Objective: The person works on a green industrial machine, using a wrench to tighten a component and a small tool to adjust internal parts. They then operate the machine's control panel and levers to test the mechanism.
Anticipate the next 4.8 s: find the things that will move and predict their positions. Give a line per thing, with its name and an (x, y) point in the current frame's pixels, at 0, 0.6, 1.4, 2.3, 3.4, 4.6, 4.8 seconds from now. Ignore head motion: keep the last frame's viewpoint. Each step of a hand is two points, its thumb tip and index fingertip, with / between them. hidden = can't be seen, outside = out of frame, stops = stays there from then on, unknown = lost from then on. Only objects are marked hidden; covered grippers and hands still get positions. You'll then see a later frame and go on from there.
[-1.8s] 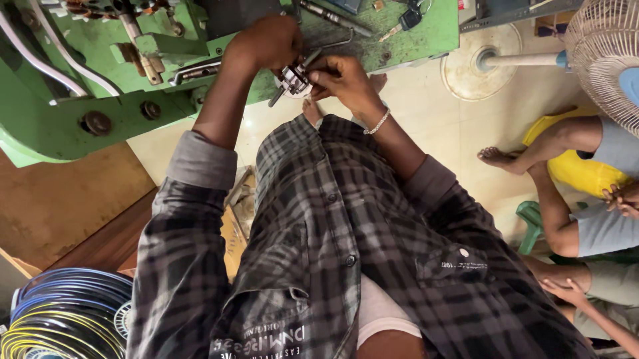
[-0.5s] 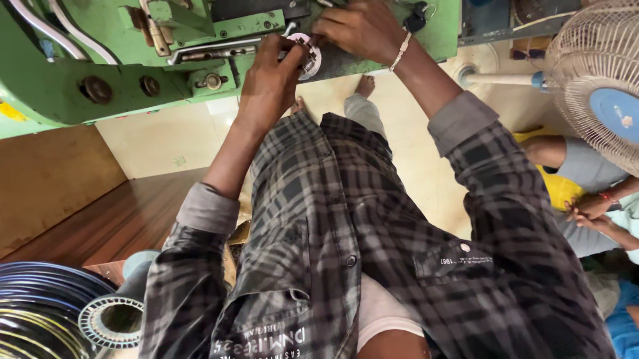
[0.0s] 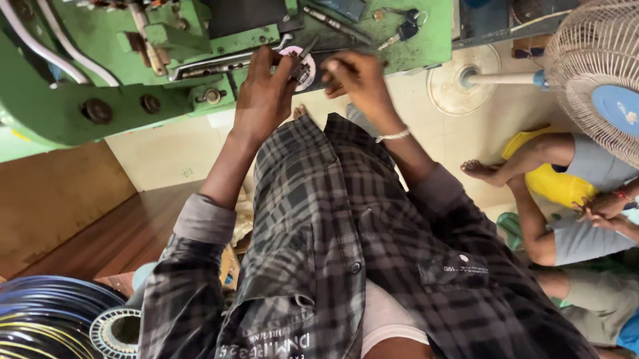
left hand: (292, 82)/(293, 56) (292, 85)/(296, 59) (291, 90)/(288, 69) (294, 82)/(284, 61) (297, 89)/(282, 64) (299, 82)/(287, 58) (298, 81)/(285, 58)
right hand: (328, 59)/(323, 62) (321, 54)/(323, 56) (301, 61)/(299, 52) (311, 62)/(309, 68) (311, 45)/(299, 39) (316, 79)/(321, 78) (310, 79)/(312, 76)

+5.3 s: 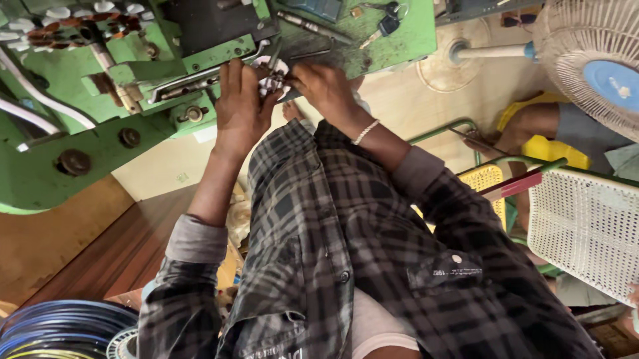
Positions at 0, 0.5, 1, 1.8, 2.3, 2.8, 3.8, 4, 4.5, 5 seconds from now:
metal component with white disc: (273, 78) (265, 74) (263, 76) (264, 77) (261, 74) (256, 76) (260, 79) (256, 80) (260, 82) (263, 83)
L-shaped Allen key: (313, 54) (313, 54) (313, 54) (313, 54) (313, 54) (313, 54) (313, 54) (309, 52) (299, 46) (301, 62)
bunch of black-headed keys: (387, 24) (382, 7) (384, 26) (303, 96) (303, 88) (327, 69) (382, 25) stops
left hand: (279, 94)/(264, 72) (270, 87)/(258, 66) (271, 91)/(256, 67) (271, 90)/(253, 65) (280, 86)/(252, 66) (264, 83)/(248, 64) (269, 89)/(255, 63) (268, 90)/(255, 66) (269, 93)/(257, 67) (271, 95)/(258, 69)
right hand: (291, 83)/(296, 75) outside (388, 20)/(397, 7) (296, 91)/(305, 91) (302, 84)/(310, 82) outside (275, 77)/(273, 66) (289, 71)/(287, 58) (327, 44)/(327, 36) (324, 34)/(325, 28)

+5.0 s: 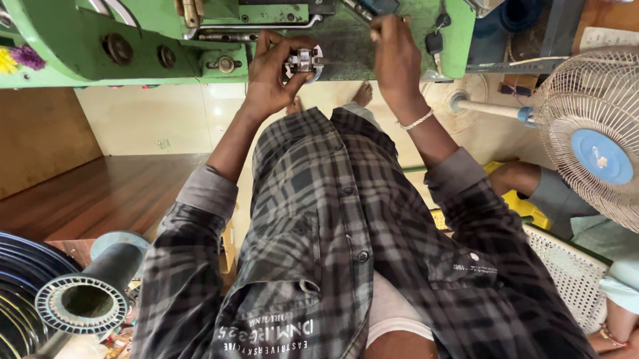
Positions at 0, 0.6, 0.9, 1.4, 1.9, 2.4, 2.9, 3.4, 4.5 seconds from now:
L-shaped Allen key: (350, 51) (348, 70) (341, 70) (338, 70) (339, 73) (347, 72) (345, 62) (339, 60) (356, 59)
right hand: (374, 32)/(377, 26) (365, 74)/(365, 69) (350, 76)/(354, 68) (349, 76)/(354, 71) (350, 75)/(353, 77) (358, 76)/(356, 71) (355, 70)/(357, 60) (351, 68)/(352, 58) (373, 62)/(368, 64)

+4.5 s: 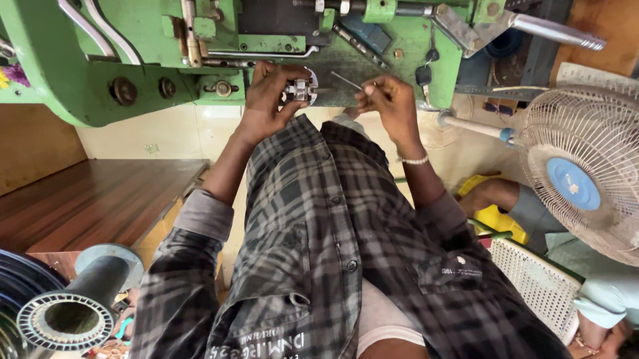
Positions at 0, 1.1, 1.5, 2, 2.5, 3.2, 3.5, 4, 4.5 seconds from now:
L-shaped Allen key: (349, 82) (333, 100) (333, 104) (331, 99) (341, 96) (338, 99) (343, 105) (340, 90) (338, 88)
left hand: (307, 104)/(302, 76) (304, 104)/(305, 77) (303, 105)/(302, 80) (304, 102)/(299, 77) (311, 103)/(307, 75) (316, 101)/(305, 77) (318, 102)/(307, 76) (318, 114)/(317, 75) (315, 119)/(318, 79)
right hand: (365, 85)/(361, 86) (348, 101)/(347, 98) (349, 84)/(343, 101) (347, 108)/(342, 94) (352, 95)/(347, 102) (352, 101)/(347, 101) (362, 99)/(357, 102) (352, 93)/(348, 87) (356, 92)/(350, 84)

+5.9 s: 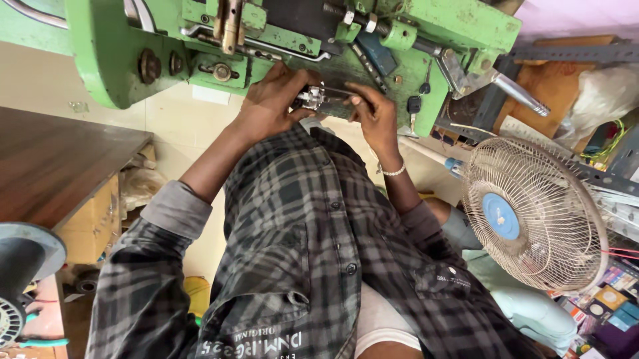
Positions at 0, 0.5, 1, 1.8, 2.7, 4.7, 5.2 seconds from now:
metal component with white disc: (313, 97) (316, 100) (318, 98) (314, 94) (319, 100) (25, 127) (128, 103)
L-shaped Allen key: (342, 92) (344, 95) (353, 98) (340, 107) (335, 118) (340, 101) (340, 101)
left hand: (313, 114)/(315, 79) (312, 114)/(317, 82) (310, 115)/(315, 79) (311, 114)/(323, 80) (318, 115)/(320, 87) outside/(21, 108) (99, 78)/(123, 89)
right hand: (354, 96)/(349, 86) (360, 97)/(353, 97) (368, 100)/(362, 102) (350, 112)/(346, 103) (349, 114)/(345, 117) unknown

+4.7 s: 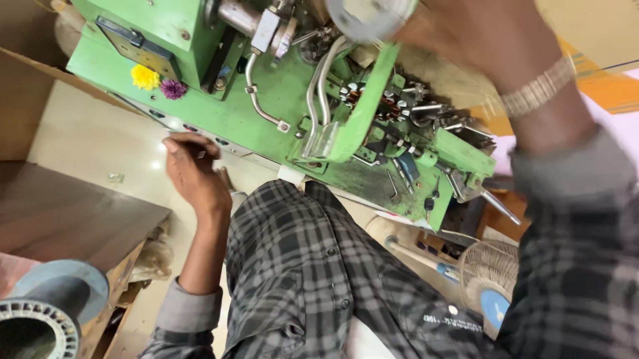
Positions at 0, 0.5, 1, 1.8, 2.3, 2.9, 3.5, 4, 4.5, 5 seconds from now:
metal component with white disc: (203, 154) (238, 154) hidden hidden hidden hidden hidden hidden hidden hidden
copper-wound stator wheel: (375, 100) (375, 100) (375, 100) (375, 100) (360, 84) (365, 83) (355, 97) (347, 89) (344, 84) (338, 84)
left hand: (170, 142)/(201, 142) (227, 134)/(238, 144) (279, 83)/(286, 75) (265, 76)/(273, 64) (333, 98)/(339, 75) (327, 89)/(336, 66) (321, 96)/(325, 92) (330, 105)/(324, 101) (320, 104)/(322, 89) (318, 108)/(321, 95)

